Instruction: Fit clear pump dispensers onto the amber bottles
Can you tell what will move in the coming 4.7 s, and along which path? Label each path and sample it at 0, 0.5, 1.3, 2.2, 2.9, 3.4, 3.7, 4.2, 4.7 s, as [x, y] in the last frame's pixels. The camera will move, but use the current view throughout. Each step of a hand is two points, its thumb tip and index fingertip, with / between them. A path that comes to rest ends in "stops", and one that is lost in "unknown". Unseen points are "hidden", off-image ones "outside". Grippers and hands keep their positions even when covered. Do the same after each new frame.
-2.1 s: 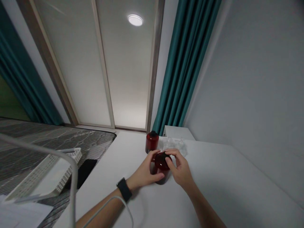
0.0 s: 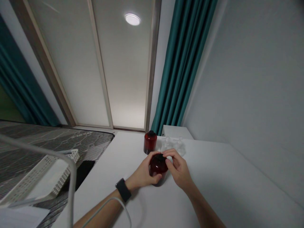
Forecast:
amber bottle with black cap: [158, 168] [158, 168] [158, 169] [158, 168] [159, 169] [158, 169] [158, 169] [149, 164] [129, 148]
left hand: [160, 176]/[161, 154] [162, 177]/[161, 154] [160, 177]/[161, 154] [161, 175]/[161, 153] [160, 160]/[159, 156] [163, 159]/[159, 158] [162, 159]/[162, 157] [150, 155]/[152, 151] [130, 138]/[130, 137]
right hand: [167, 158]/[163, 158] [167, 158]/[163, 154] [164, 160]/[160, 152] [162, 159]/[164, 152] [164, 167]/[162, 149] [159, 172]/[161, 148] [159, 172]/[161, 147] [159, 162]/[158, 149] [152, 135]/[150, 132]

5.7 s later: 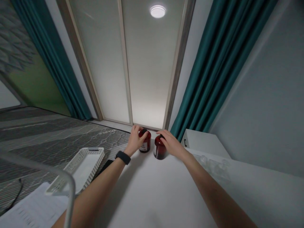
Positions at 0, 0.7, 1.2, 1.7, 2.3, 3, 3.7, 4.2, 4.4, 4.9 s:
amber bottle with black cap: [145, 141] [145, 141] [145, 140] [144, 140] [143, 137] stops
amber bottle with black cap: [160, 147] [158, 145] [156, 144] [156, 144] [155, 139] [154, 137] stops
left hand: [146, 132]/[144, 132] [146, 133]/[147, 130] [146, 132]/[147, 129] [144, 151]/[141, 134] [143, 147]/[143, 139] [143, 144]/[142, 135] [143, 144]/[140, 137] stops
right hand: [162, 138]/[155, 135] [160, 138]/[158, 135] [158, 136]/[154, 130] [157, 155]/[162, 137] [154, 151]/[157, 137] [154, 149]/[155, 137] [153, 148]/[153, 136] stops

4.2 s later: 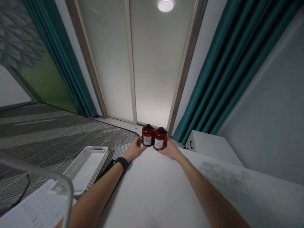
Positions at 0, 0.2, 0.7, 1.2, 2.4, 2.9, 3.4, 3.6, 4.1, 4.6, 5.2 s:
clear pump dispenser: [210, 173] [210, 173] [210, 173] [210, 173] [210, 173] [210, 173] [210, 173] [210, 173] [213, 171] [204, 190] [210, 202]
left hand: [146, 146]/[145, 137] [147, 147]/[145, 139] [147, 147]/[145, 139] [146, 147]/[142, 136] [195, 189]/[197, 189] [191, 197]/[194, 201] [194, 200]/[199, 192] [200, 187]/[202, 171] [213, 179]/[207, 164] [204, 194]/[198, 172] [207, 208]/[204, 185]
right hand: [158, 150]/[159, 135] [159, 151]/[159, 136] [159, 150]/[159, 136] [159, 151]/[163, 134] [209, 187]/[202, 177] [218, 198]/[207, 190] [218, 197]/[208, 191] [221, 196]/[211, 191] [226, 197]/[216, 189] [226, 199]/[217, 189] [219, 209]/[216, 196]

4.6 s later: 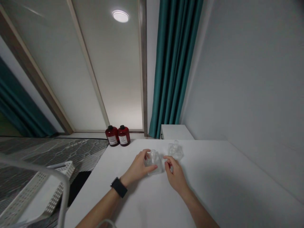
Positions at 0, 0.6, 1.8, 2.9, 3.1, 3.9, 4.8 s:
clear pump dispenser: [153, 162] [154, 167] [154, 165] [148, 162] [147, 161] [126, 161] [105, 152]
clear pump dispenser: [176, 151] [176, 151] [175, 151] [162, 163] [162, 162] [141, 162] [118, 150]
left hand: [155, 165]/[152, 152] [156, 173]/[154, 158] [152, 168]/[151, 154] [151, 167]/[145, 152] [150, 167]/[144, 151] [130, 166]/[123, 152] [112, 156]/[105, 146]
right hand: [166, 162]/[162, 159] [159, 169]/[157, 162] [180, 153]/[180, 147] [165, 169]/[163, 160] [164, 170]/[163, 160] [143, 169]/[143, 161] [122, 154]/[122, 148]

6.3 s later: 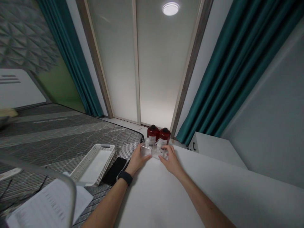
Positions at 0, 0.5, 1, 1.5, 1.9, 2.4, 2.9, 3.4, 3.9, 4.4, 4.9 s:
left hand: [150, 156]/[146, 147] [150, 155]/[146, 146] [150, 156]/[146, 146] [146, 155]/[139, 140] [159, 157]/[160, 148] [195, 190]/[198, 187] [196, 200]/[198, 204] [198, 202]/[200, 207] [199, 202]/[201, 206] [198, 202]/[201, 204] [197, 199]/[199, 203]
right hand: [161, 156]/[161, 149] [161, 156]/[161, 149] [161, 157]/[162, 148] [163, 158]/[166, 146] [172, 166]/[175, 153] [207, 193]/[202, 184] [218, 202]/[211, 195] [209, 202]/[202, 198] [207, 204]/[200, 202] stops

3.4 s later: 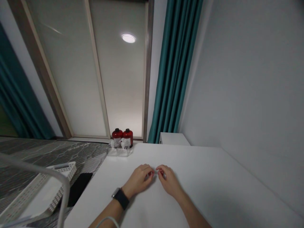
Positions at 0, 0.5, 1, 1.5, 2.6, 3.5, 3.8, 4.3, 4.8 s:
left hand: [152, 174]/[154, 177] [153, 174]/[155, 176] [152, 174]/[155, 175] [152, 173]/[154, 175] [152, 174]/[154, 175] [152, 174]/[154, 175] [152, 174]/[154, 176] [152, 177]/[154, 178] [138, 166]/[141, 166]
right hand: [160, 172]/[155, 171] [158, 173]/[154, 173] [159, 173]/[154, 173] [159, 174]/[154, 174] [158, 174]/[154, 175] stops

